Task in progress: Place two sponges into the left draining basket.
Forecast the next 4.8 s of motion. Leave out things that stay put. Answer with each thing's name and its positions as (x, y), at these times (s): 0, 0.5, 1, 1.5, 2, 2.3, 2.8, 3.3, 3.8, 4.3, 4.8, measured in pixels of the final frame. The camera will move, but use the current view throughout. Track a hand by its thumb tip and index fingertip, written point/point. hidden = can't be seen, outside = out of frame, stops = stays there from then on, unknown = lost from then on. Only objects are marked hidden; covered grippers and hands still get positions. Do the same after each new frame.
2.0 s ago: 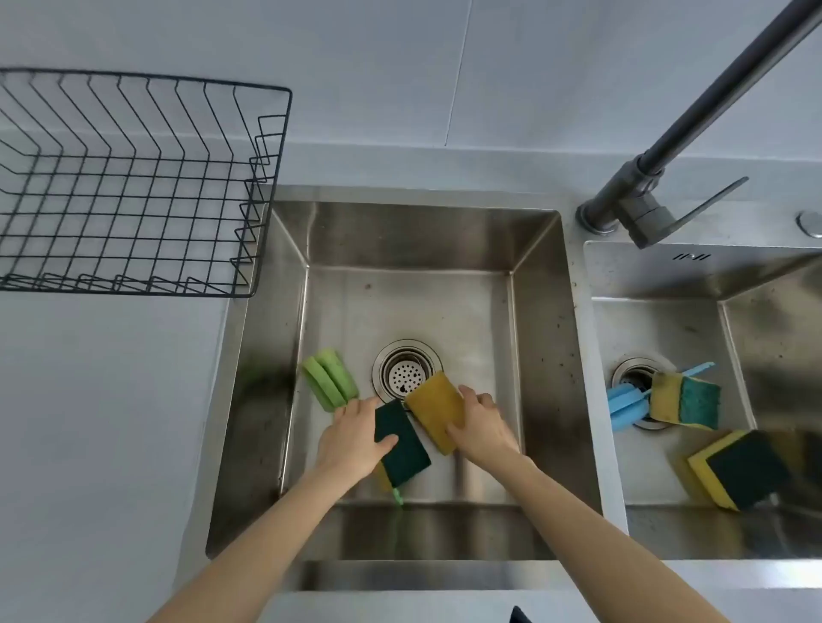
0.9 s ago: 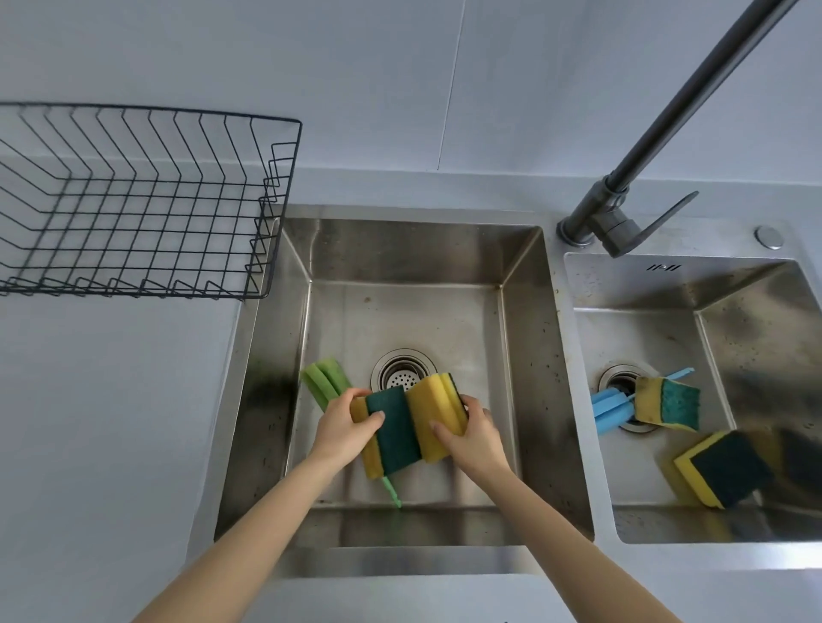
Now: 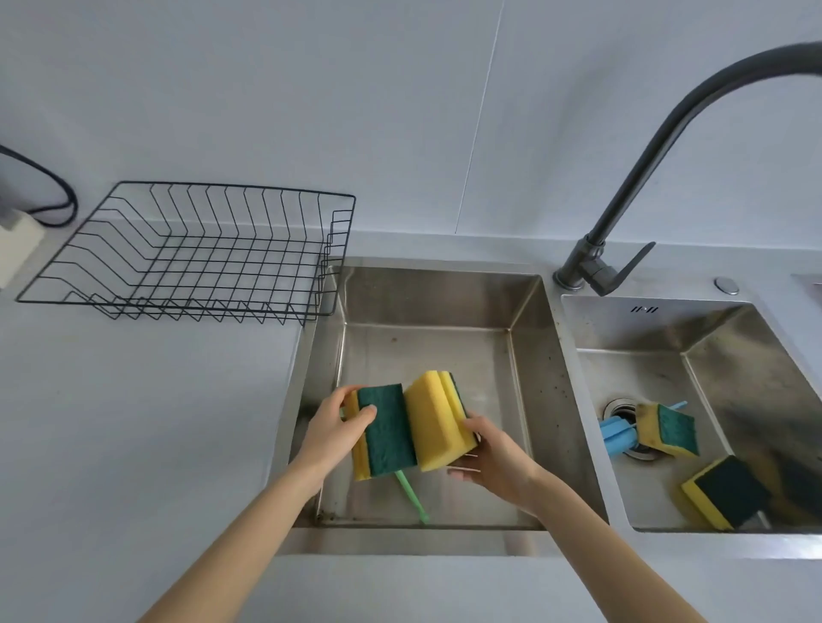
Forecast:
yellow and green sponge: (380, 430) (311, 398) (208, 316) (183, 253) (186, 247) (189, 250) (191, 255) (211, 253) (230, 248) (261, 246) (258, 243)
grooved yellow and green sponge: (441, 419) (396, 367) (327, 294) (283, 224) (289, 233) (297, 241) (300, 244) (303, 249) (310, 246) stops
left hand: (375, 402)/(369, 386) (293, 368)/(292, 345) (179, 285)/(174, 272) (147, 223)/(149, 216) (157, 222)/(155, 215) (157, 225)/(160, 221) (161, 230)/(165, 226) (186, 225)/(191, 217) (210, 221)/(214, 217) (245, 216)/(244, 218) (263, 266)/(261, 222)
right hand: (458, 419)/(443, 412) (407, 370)/(389, 376) (322, 295)/(328, 291) (258, 218)/(293, 215) (266, 236)/(300, 221) (267, 243)/(309, 232) (281, 255)/(277, 225) (299, 269)/(278, 226) (301, 266)/(284, 224) (299, 263)/(295, 218) (297, 266)/(295, 220)

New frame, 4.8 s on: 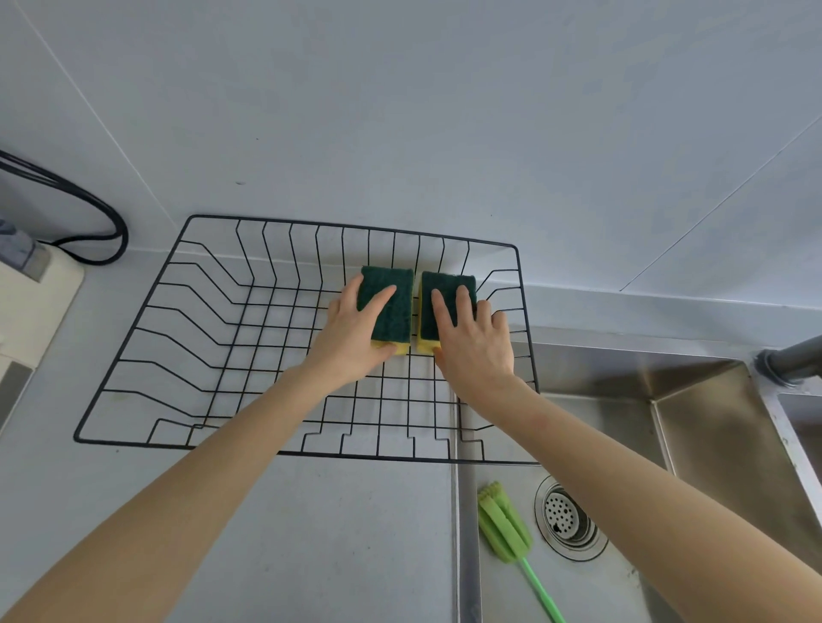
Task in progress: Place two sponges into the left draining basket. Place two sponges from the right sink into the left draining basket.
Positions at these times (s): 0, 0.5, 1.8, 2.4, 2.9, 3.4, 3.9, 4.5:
left hand: (397, 344)/(390, 278) (398, 336)/(405, 284) (522, 393)/(508, 304) (802, 537)/(776, 417) outside outside outside outside
right hand: (438, 342)/(438, 278) (439, 341)/(437, 278) (596, 427)/(616, 343) (806, 539)/outside outside outside outside outside

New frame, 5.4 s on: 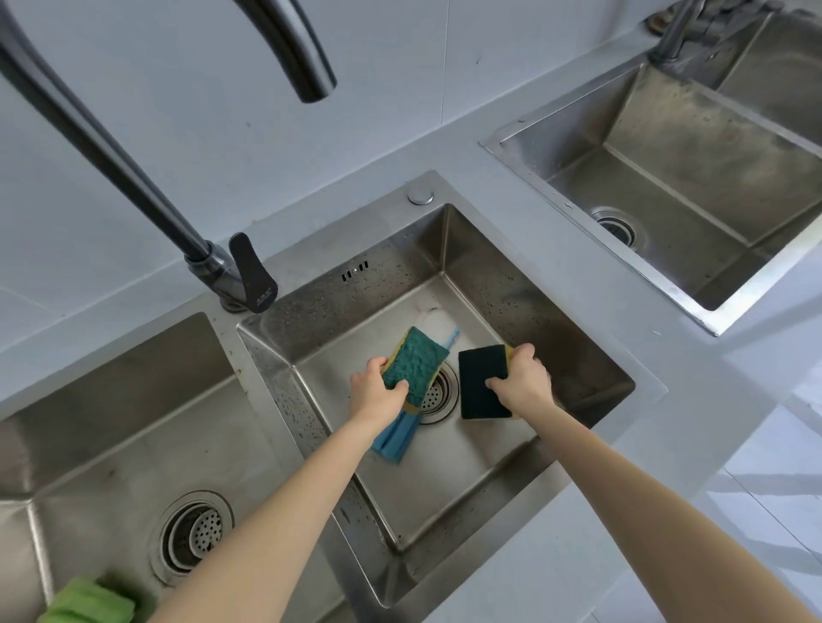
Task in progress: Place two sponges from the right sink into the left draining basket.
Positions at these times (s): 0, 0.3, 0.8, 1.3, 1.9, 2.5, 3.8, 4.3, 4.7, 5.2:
yellow sponge with textured green pad: (415, 366) (386, 357) (278, 373) outside outside outside outside outside outside outside
yellow sponge with dark green pad: (487, 382) (463, 369) (378, 378) (163, 448) outside outside outside outside outside outside
left hand: (405, 380)/(388, 357) (375, 375)/(358, 351) (263, 394)/(249, 374) outside outside outside outside outside outside outside
right hand: (490, 379)/(516, 352) (465, 360)/(486, 337) (378, 373)/(402, 339) (124, 453)/(177, 401) outside outside outside outside outside outside

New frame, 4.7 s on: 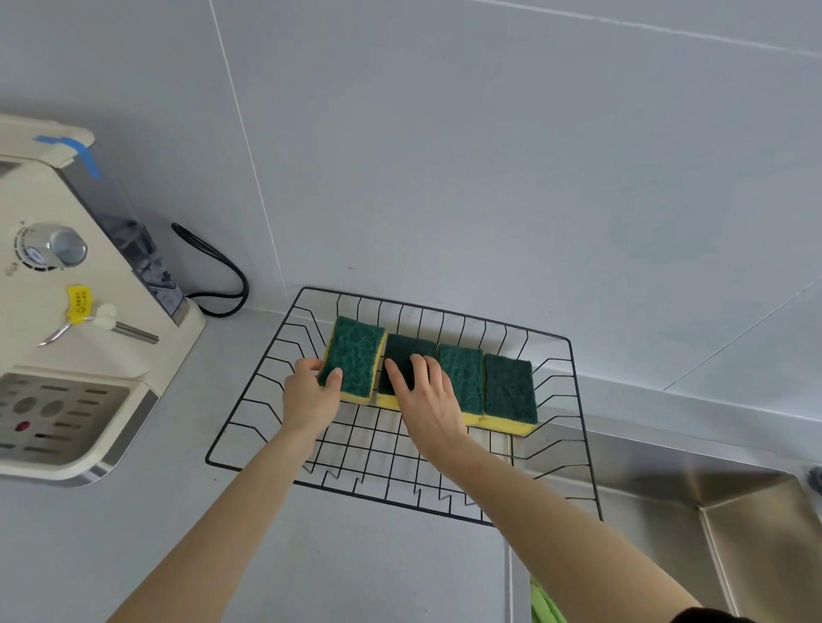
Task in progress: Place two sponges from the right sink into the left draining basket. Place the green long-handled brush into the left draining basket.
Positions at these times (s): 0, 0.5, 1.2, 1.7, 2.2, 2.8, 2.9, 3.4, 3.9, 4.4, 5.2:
green long-handled brush: (545, 606) (545, 606) (545, 606) (545, 606) (545, 606) (545, 606) (545, 606) (545, 606) (545, 606) outside outside
left hand: (334, 366)/(320, 363) (340, 371)/(325, 375) (342, 368)/(323, 368) (373, 389)/(341, 359) (514, 424)/(483, 365) (738, 581)/(707, 509) (754, 611)/(726, 537) outside/(656, 597) outside/(589, 619) outside/(581, 607) outside/(623, 612)
right hand: (424, 456)/(402, 387) (400, 444)/(399, 388) (397, 405)/(391, 350) (437, 418)/(435, 357) (578, 461)/(578, 391) (755, 602)/(741, 523) outside/(744, 543) outside/(678, 618) outside outside outside

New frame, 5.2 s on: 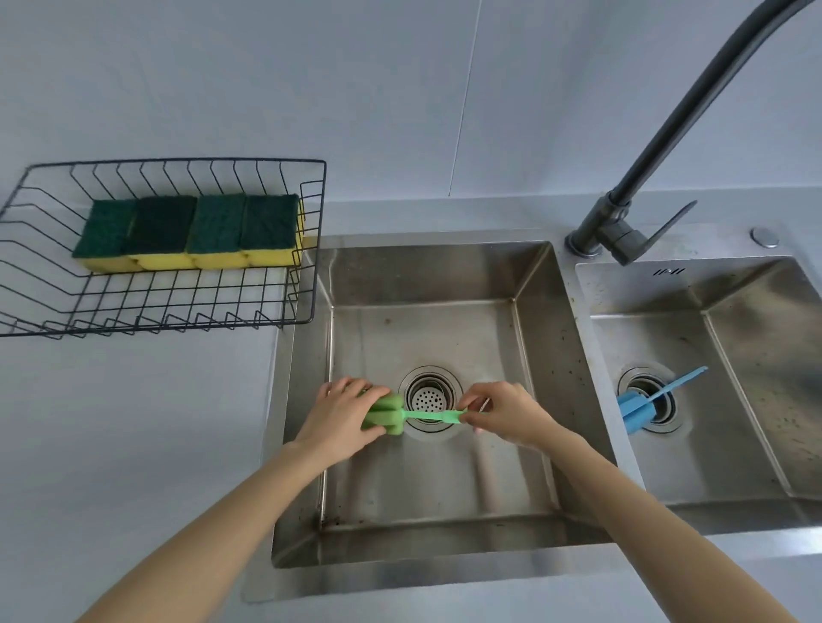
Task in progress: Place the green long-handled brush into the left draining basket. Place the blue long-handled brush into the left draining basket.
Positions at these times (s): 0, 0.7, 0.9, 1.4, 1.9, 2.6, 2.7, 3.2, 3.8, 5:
green long-handled brush: (419, 415) (387, 377) (363, 352) (312, 259) (312, 247) (313, 247) (310, 245) (301, 238) stops
left hand: (390, 423)/(391, 380) (333, 423)/(328, 364) (292, 397)/(288, 335) (220, 301)/(213, 249) (237, 272)/(233, 237) (242, 267)/(230, 226) (236, 265)/(225, 224) (253, 256)/(244, 197) (455, 317)/(439, 252) (686, 404)/(668, 364)
right hand: (462, 414)/(457, 413) (442, 377)/(442, 382) (423, 352)/(417, 360) (387, 225)/(367, 217) (367, 210)/(345, 201) (361, 233)/(388, 185) (366, 240)/(397, 186) (383, 278)/(405, 205) (535, 334)/(550, 266) (697, 394)/(684, 393)

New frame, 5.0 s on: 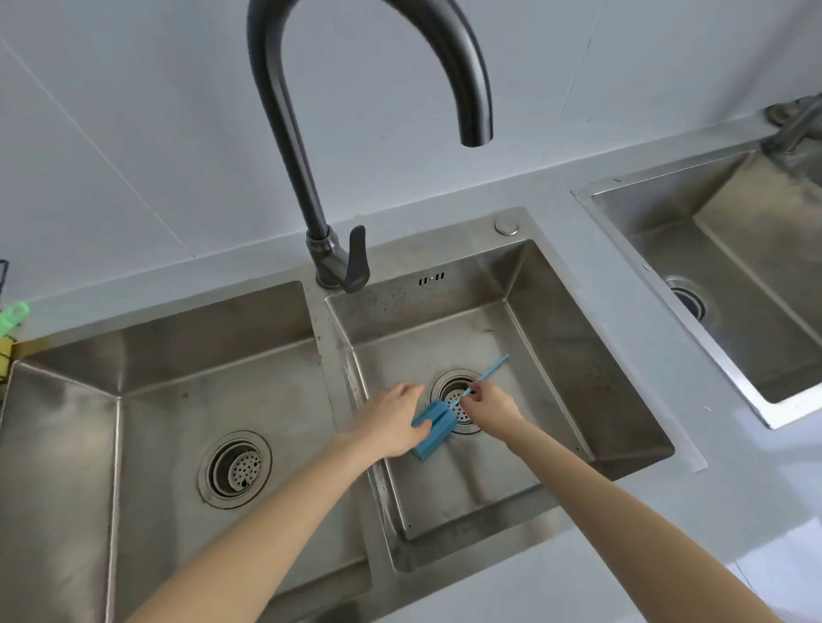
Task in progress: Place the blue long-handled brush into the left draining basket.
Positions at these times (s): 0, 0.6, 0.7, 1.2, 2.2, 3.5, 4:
blue long-handled brush: (457, 399) (460, 395) (460, 394) (471, 377) (285, 380) outside outside
left hand: (435, 417)/(427, 376) (439, 431)/(431, 400) (440, 433)/(431, 402) (447, 415)/(429, 383) (230, 440)/(213, 385) outside outside
right hand: (466, 396)/(467, 394) (457, 395)/(452, 404) (455, 395)/(451, 402) (465, 377)/(466, 379) (322, 330)/(317, 336) outside outside

